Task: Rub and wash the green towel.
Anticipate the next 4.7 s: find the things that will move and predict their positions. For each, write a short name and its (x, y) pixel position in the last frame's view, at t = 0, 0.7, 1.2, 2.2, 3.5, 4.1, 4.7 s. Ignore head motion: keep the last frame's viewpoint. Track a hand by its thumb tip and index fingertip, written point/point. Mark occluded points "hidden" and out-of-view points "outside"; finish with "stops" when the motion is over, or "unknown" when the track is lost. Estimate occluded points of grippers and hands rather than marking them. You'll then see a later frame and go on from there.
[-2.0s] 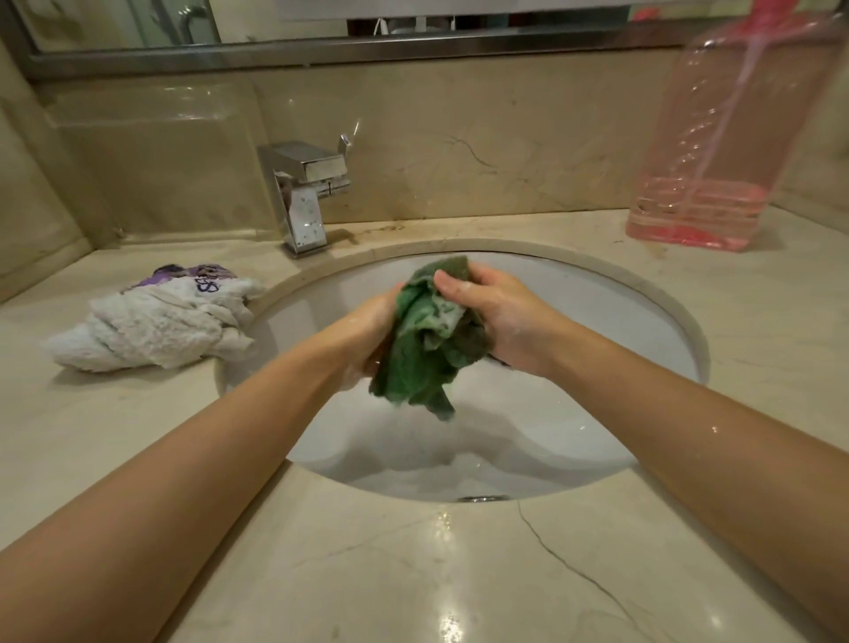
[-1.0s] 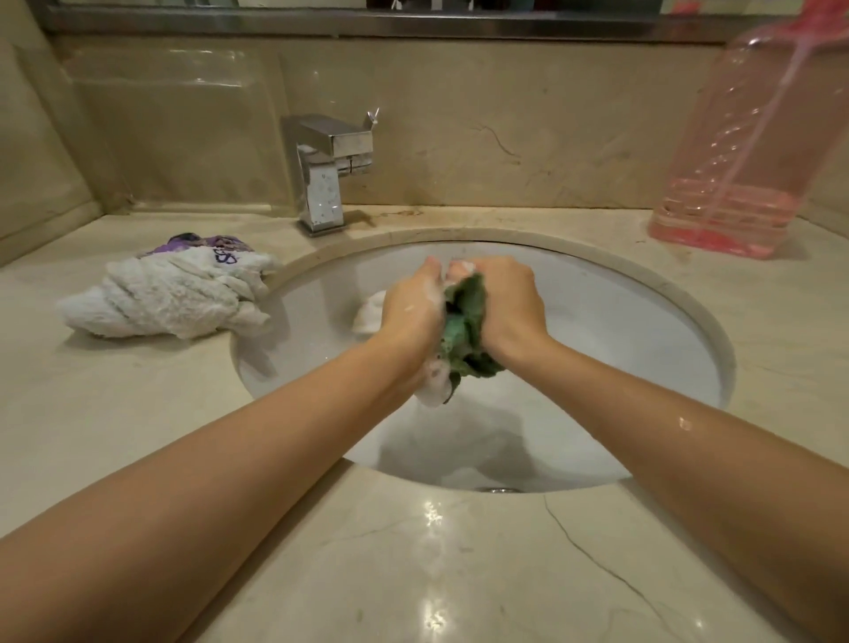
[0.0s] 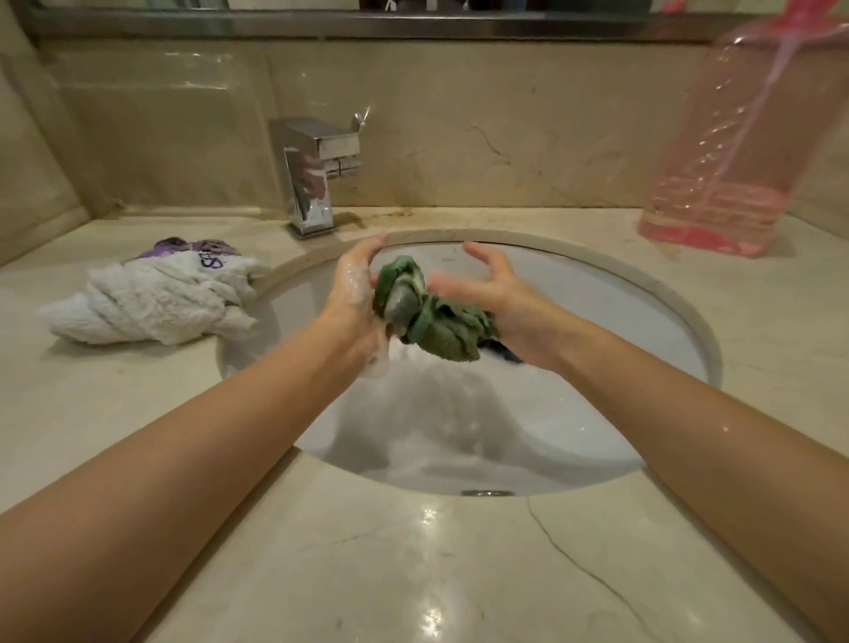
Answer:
olive green towel: (435, 316) (457, 307) (460, 310) (471, 301) (449, 359) (456, 323) (443, 374)
left hand: (400, 236)/(423, 274) (412, 270)/(422, 292) (439, 257)/(442, 297) (425, 240)/(432, 289) (433, 289)/(459, 302) (407, 264)/(435, 289) (413, 275)/(438, 288)
right hand: (422, 284)/(449, 249) (461, 254)/(457, 280) (471, 265)/(451, 283) (486, 234)/(457, 275) (432, 250)/(441, 296) (454, 238)/(457, 290) (407, 246)/(406, 282)

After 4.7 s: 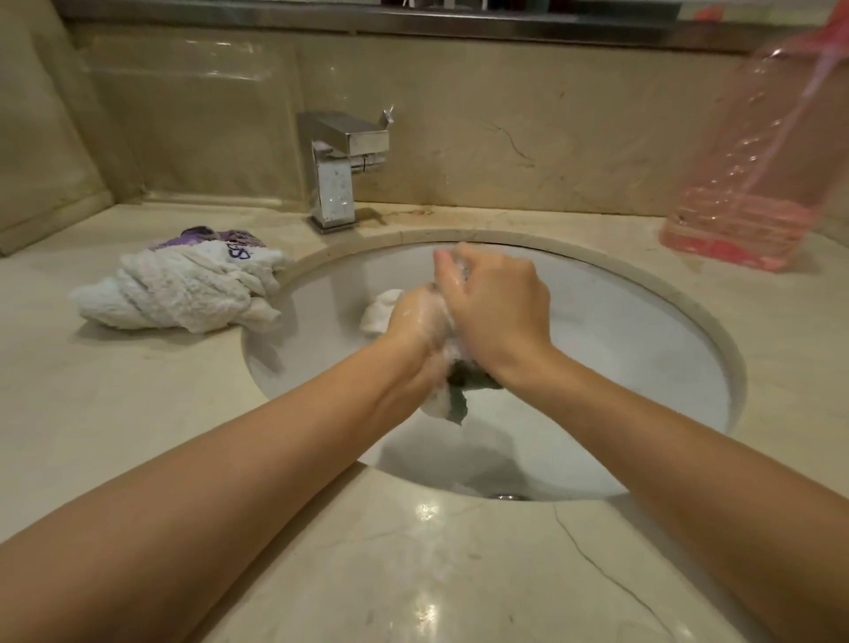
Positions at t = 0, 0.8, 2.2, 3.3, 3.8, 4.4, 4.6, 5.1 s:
olive green towel: (464, 375) (469, 349) (468, 356) (474, 346) (459, 314) (480, 315) (464, 334) (492, 317)
left hand: (438, 275)/(464, 289) (464, 295)/(503, 307) (468, 283)/(499, 307) (464, 292)/(507, 313) (422, 234)/(458, 267) (430, 255)/(440, 263) (420, 241)/(430, 250) (468, 267)/(462, 299)
right hand: (436, 246)/(432, 282) (466, 257)/(469, 303) (461, 253)/(469, 286) (486, 249)/(485, 285) (460, 309)/(450, 281) (478, 295)/(462, 306) (466, 310)/(465, 331) (489, 265)/(482, 308)

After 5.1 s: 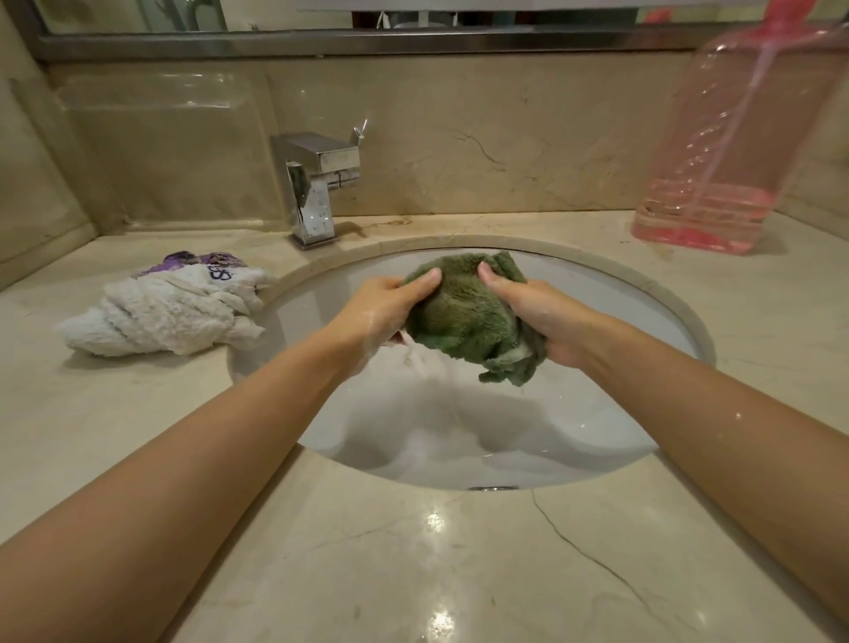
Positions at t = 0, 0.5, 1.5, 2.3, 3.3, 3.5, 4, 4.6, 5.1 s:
olive green towel: (471, 318) (453, 326) (443, 366) (499, 321) (436, 312) (435, 311) (484, 319) (485, 304) (476, 275)
left hand: (443, 272)/(440, 303) (445, 257)/(482, 283) (415, 302)/(453, 313) (506, 336)/(471, 362) (444, 281)/(473, 298) (438, 285)/(470, 295) (432, 283)/(455, 304) (469, 339)/(490, 267) (456, 320)/(452, 303)
right hand: (464, 268)/(462, 310) (432, 230)/(450, 284) (408, 269)/(426, 317) (502, 252)/(479, 300) (414, 245)/(436, 292) (412, 241)/(428, 285) (523, 250)/(528, 277) (484, 227)/(459, 245) (524, 212)/(520, 232)

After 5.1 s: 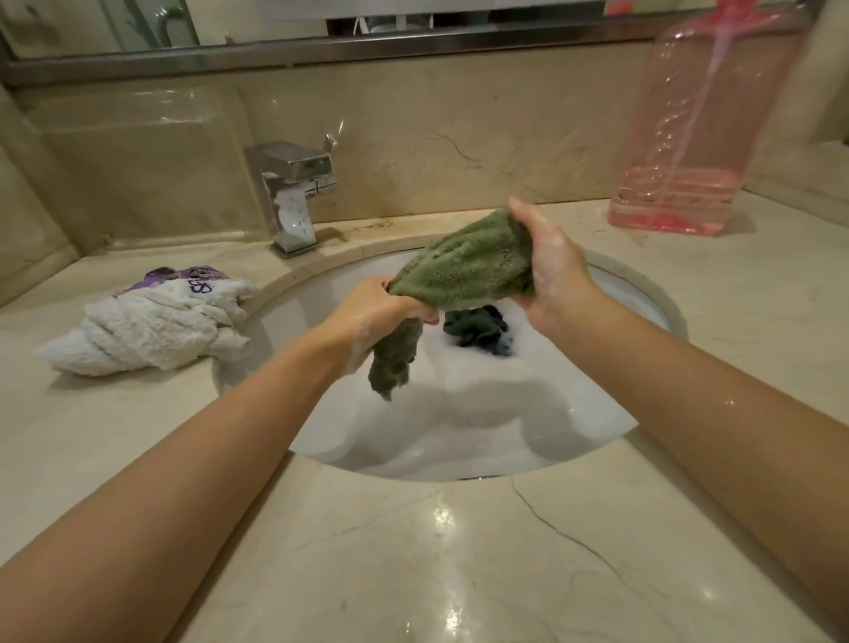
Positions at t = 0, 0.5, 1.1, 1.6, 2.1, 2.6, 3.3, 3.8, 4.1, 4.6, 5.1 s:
olive green towel: (454, 272) (424, 312) (492, 320) (450, 318) (413, 351) (412, 342) (453, 334) (443, 328) (460, 312) (467, 337) (473, 349)
left hand: (436, 317)/(432, 301) (423, 271)/(433, 274) (442, 360)/(471, 261) (439, 332)/(438, 239) (422, 358)/(430, 345) (422, 360)/(429, 339) (436, 345)/(438, 275) (446, 329)/(428, 313) (446, 358)/(453, 275) (459, 337)/(458, 303) (455, 325)/(460, 322)
right hand: (495, 207)/(493, 228) (398, 338)/(396, 304) (467, 333)/(475, 331) (446, 345)/(454, 333) (447, 300)/(432, 295) (445, 298)/(439, 301) (437, 381)/(449, 364) (442, 318)/(434, 342) (439, 325)/(434, 334) (442, 398)/(452, 371) (470, 375)/(449, 370)

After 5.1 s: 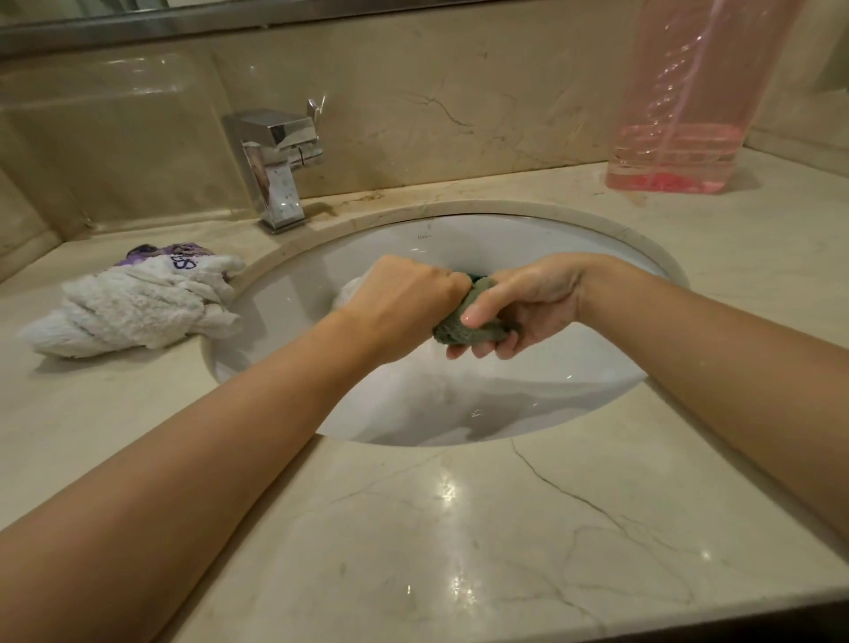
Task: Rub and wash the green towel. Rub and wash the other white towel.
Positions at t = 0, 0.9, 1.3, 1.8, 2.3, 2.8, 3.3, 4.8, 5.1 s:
olive green towel: (470, 316) (421, 321) (416, 321) (411, 318) (259, 229) (99, 268) (104, 258) stops
thin white towel: (348, 293) (348, 293) (348, 293) (348, 293) (348, 293) (346, 299) (345, 303) (412, 328) (438, 302)
left hand: (451, 294)/(456, 292) (406, 357)/(399, 350) (399, 363)/(385, 343) (404, 356)/(388, 350) (229, 227)/(224, 186) (46, 320)/(69, 280) (228, 256)/(255, 234) (375, 287)/(363, 255) (386, 257)/(375, 284)
right hand: (468, 341)/(446, 339) (429, 325)/(428, 324) (426, 311)/(421, 306) (423, 305)/(408, 283) (266, 269)/(283, 206) (134, 246)/(100, 236) (338, 319)/(325, 318) (437, 271)/(441, 289) (468, 194)/(466, 212)

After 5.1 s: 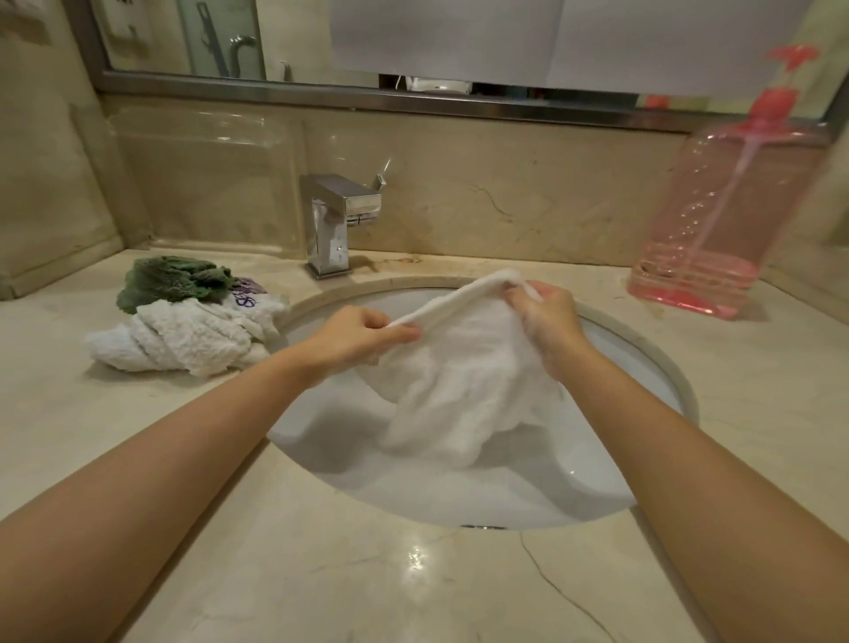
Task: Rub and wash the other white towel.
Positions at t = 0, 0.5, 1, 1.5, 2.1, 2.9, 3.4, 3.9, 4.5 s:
thin white towel: (458, 371) (414, 399) (430, 399) (434, 449) (441, 393) (450, 369) (441, 395) (440, 399) (440, 390)
left hand: (421, 325)/(405, 346) (418, 315)/(416, 332) (401, 358)/(401, 339) (394, 442)/(395, 405) (413, 331)/(429, 317) (430, 278)/(429, 299) (439, 309)/(461, 324) (418, 320)/(441, 329) (417, 281)/(446, 321)
right hand: (504, 281)/(498, 295) (411, 371)/(401, 388) (434, 350)/(437, 341) (423, 452)/(442, 411) (434, 354)/(433, 379) (502, 262)/(501, 308) (436, 277)/(435, 320) (430, 308)/(433, 340) (442, 290)/(436, 309)

